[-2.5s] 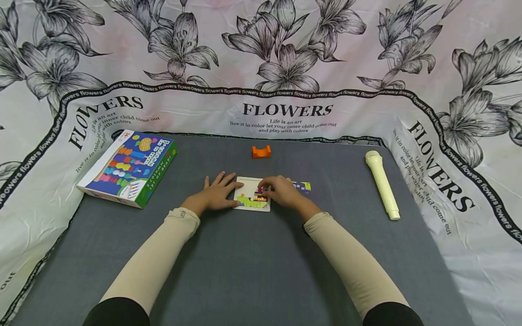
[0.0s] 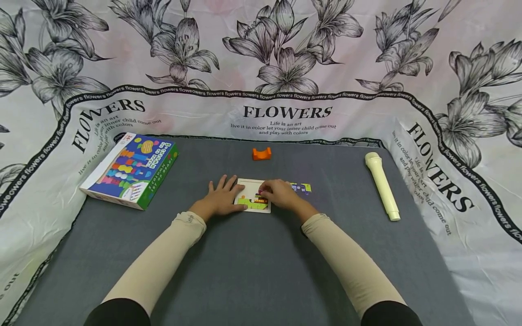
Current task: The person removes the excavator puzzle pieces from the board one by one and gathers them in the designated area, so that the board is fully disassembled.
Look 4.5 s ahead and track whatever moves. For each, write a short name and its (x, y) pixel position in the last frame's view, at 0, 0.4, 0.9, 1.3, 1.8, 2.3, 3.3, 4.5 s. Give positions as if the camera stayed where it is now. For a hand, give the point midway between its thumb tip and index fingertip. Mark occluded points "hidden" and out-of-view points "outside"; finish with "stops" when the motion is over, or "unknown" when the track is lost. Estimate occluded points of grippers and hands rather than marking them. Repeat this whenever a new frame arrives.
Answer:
purple puzzle piece: (263, 194) (263, 194) (263, 194) (263, 194) (263, 194) (264, 194) (263, 191) (306, 198)
right hand: (264, 193) (264, 193) (264, 194) (264, 193) (265, 193) (265, 193) (265, 190) (310, 196)

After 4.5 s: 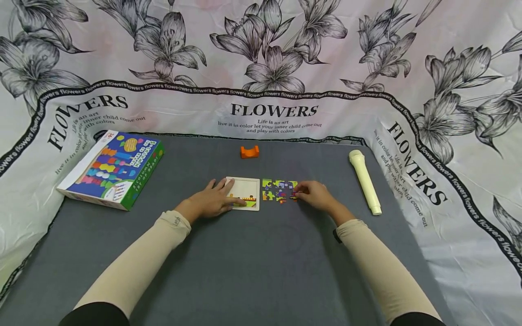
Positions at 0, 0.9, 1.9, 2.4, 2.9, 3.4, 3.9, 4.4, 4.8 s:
right hand: (298, 193) (293, 193) (239, 197) (237, 198) (237, 194) stops

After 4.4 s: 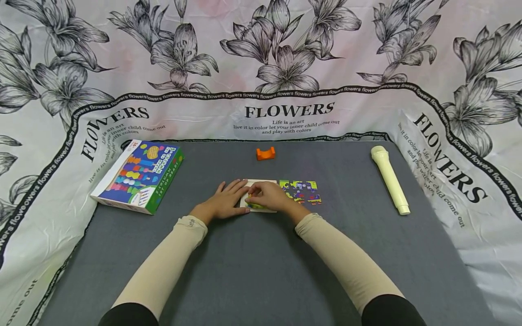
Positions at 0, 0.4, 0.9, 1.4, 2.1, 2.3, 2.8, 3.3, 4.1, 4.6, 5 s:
green corner puzzle piece: (250, 201) (250, 201) (251, 200) (255, 199) (270, 205) (274, 207) (284, 211) hidden hidden (285, 212) (285, 212)
green and yellow edge puzzle piece: (258, 204) (258, 204) (258, 204) (258, 204) (258, 204) (258, 204) (258, 204) (258, 204) (256, 204) (257, 199) (282, 199)
right hand: (252, 198) (251, 195) (252, 193) (255, 191) (284, 204) (287, 206) (283, 200) (264, 200) (261, 199) (261, 195) (285, 193)

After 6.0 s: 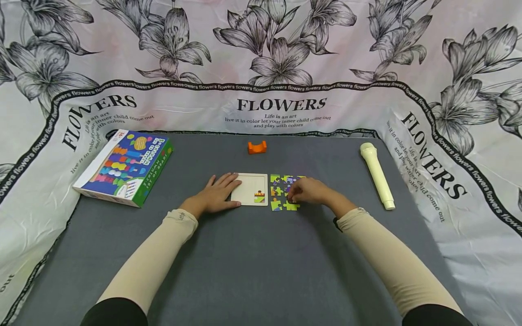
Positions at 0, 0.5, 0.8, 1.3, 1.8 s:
right hand: (294, 199) (270, 195) (263, 196) (263, 198) (263, 193)

